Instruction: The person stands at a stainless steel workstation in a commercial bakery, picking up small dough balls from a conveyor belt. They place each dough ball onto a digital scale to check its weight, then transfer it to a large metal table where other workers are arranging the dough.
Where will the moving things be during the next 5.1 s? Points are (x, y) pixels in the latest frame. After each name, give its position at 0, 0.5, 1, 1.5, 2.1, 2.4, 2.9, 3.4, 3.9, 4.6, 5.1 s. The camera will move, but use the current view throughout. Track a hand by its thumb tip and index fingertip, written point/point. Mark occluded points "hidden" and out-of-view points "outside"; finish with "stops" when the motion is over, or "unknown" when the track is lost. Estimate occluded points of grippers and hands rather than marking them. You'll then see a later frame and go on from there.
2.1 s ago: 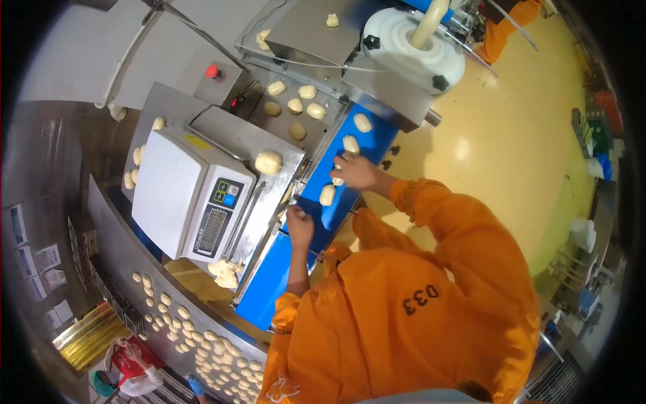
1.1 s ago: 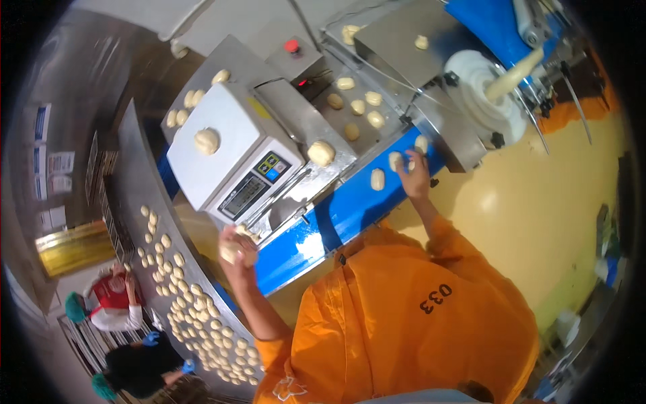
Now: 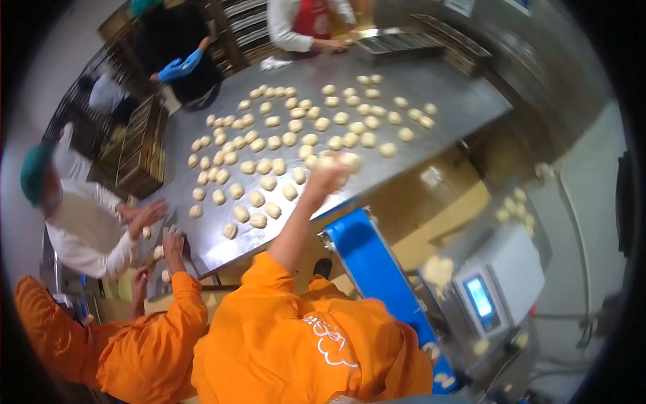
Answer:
pale dough ball: (348, 163) (161, 179) (181, 192) (181, 192) hidden hidden hidden hidden hidden hidden hidden
handful of dough balls: (328, 165) (158, 189) (173, 212) (172, 178) hidden hidden hidden hidden hidden hidden hidden
handful of dough balls: (431, 350) (323, 181) (277, 101) (317, 87) hidden hidden hidden hidden hidden hidden hidden
handful of dough balls: hidden hidden hidden hidden hidden (435, 346) (429, 346) (437, 334) (449, 331) (475, 323) (534, 284)
pale dough ball: hidden hidden hidden hidden hidden hidden (445, 379) (441, 366) (533, 288) (528, 274) (528, 274)
pale dough ball: hidden hidden hidden hidden hidden hidden hidden hidden (439, 374) (435, 365) (427, 361)
left hand: (348, 165)/(344, 155) (166, 180)/(163, 182) (179, 208)/(178, 210) (167, 170)/(167, 176) (184, 134)/(178, 130) (269, 129)/(266, 117) (411, 322)/(421, 326) (423, 333)/(434, 326) (420, 352)/(428, 336) (465, 330)/(466, 314) (528, 293)/(530, 274)
right hand: (429, 328)/(441, 324) (310, 181)/(312, 170) (271, 101)/(273, 96) (314, 75)/(331, 59) (327, 163)/(331, 154) (374, 301)/(375, 299) (413, 338)/(422, 343) (440, 366)/(447, 373) (530, 312)/(547, 313) (435, 362)/(447, 370) (430, 360)/(436, 358)

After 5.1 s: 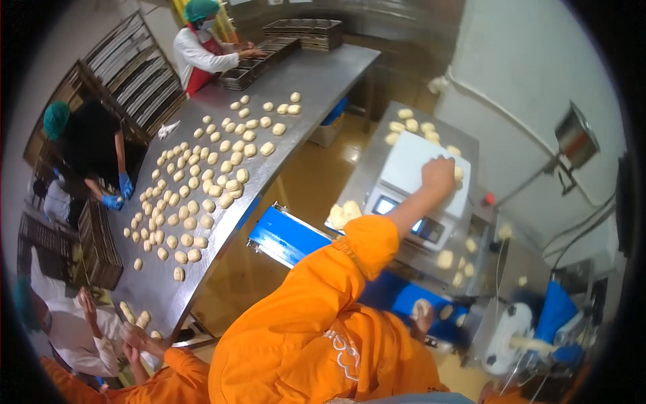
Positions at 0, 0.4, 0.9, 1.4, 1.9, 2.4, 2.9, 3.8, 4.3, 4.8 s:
handful of dough balls: (456, 174) (417, 154) (150, 254) (161, 274) (161, 274) hidden hidden hidden hidden hidden
pale dough ball: (421, 308) (366, 276) (218, 224) (202, 219) (236, 173) (282, 179) (362, 193) (483, 232) (331, 256) (255, 217)
pale dough ball: hidden hidden hidden hidden hidden (156, 272) (284, 197) (282, 223) (210, 228) (160, 293)
left hand: (458, 186)/(449, 168) (424, 167)/(420, 150) (159, 249)/(154, 251) (144, 272)/(132, 276) (162, 243)/(165, 243) (162, 272)/(160, 273) (292, 206)/(306, 181) (278, 214)/(280, 209) (203, 224)/(204, 220) (183, 241)/(169, 237)
right hand: (420, 304)/(425, 300) (354, 270)/(359, 263) (216, 230)/(216, 222) (203, 227)/(204, 219) (243, 177)/(246, 163) (229, 217)/(226, 206) (362, 200)/(371, 190) (496, 237)/(478, 217) (326, 268)/(327, 251) (263, 239)/(265, 219)

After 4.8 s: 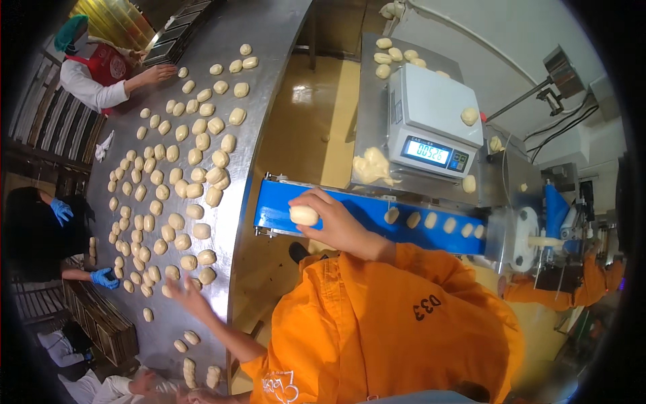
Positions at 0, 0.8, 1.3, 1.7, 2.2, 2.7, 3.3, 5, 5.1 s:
pale dough ball: (469, 116) (469, 116) (469, 116) (469, 116) (441, 139) (401, 171) (365, 175) hidden hidden
pale dough ball: (304, 215) (384, 173) (393, 174) (404, 179) (196, 340) (212, 321) (212, 321) hidden hidden
left hand: (187, 273)/(168, 277) (369, 165)/(369, 153) (369, 167)/(370, 155) (363, 181)/(352, 160) (193, 310)/(175, 309) (375, 208)/(350, 173) (373, 170)/(373, 164) (287, 197)/(290, 188) (298, 203)/(296, 188)
right hand: (301, 231)/(294, 206) (382, 183)/(381, 177) (451, 205)/(444, 195) (372, 196)/(372, 184) (467, 130)/(456, 110) (407, 173)/(401, 155) (384, 187)/(385, 181) (407, 145)/(413, 121) (358, 208)/(354, 191)

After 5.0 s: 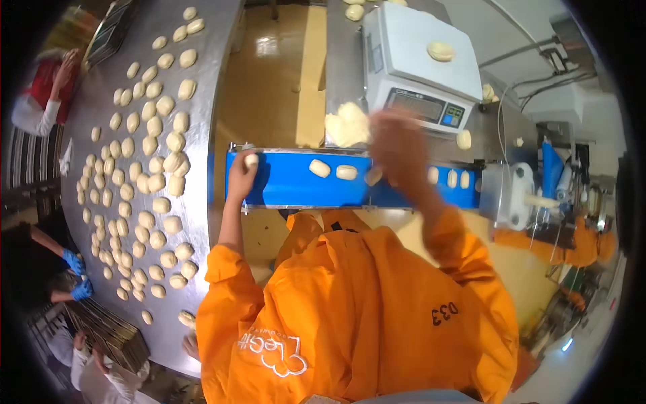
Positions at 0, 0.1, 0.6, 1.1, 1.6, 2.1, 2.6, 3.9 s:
pale dough ball: (440, 52) (440, 52) (440, 52) (435, 52) (469, 68) (213, 262) (156, 296) hidden
handful of dough balls: (251, 161) (263, 165) (302, 163) (343, 181) (327, 175) (176, 325) (141, 313) hidden
pale dough ball: (320, 168) (316, 168) (397, 187) (430, 38) hidden hidden hidden hidden
left hand: (259, 166)/(261, 156) (272, 171)/(268, 155) (302, 168)/(303, 156) (346, 191)/(344, 179) (333, 178)/(328, 167) (178, 323)/(167, 311) (145, 310)/(135, 312) (359, 122)/(363, 116)
right hand: (398, 104)/(406, 76) (340, 173)/(334, 155) (413, 188)/(406, 167) (430, 59)/(428, 39) (478, 47)/(458, 51) (195, 258)/(202, 263) (182, 306)/(170, 306) (363, 143)/(368, 136)

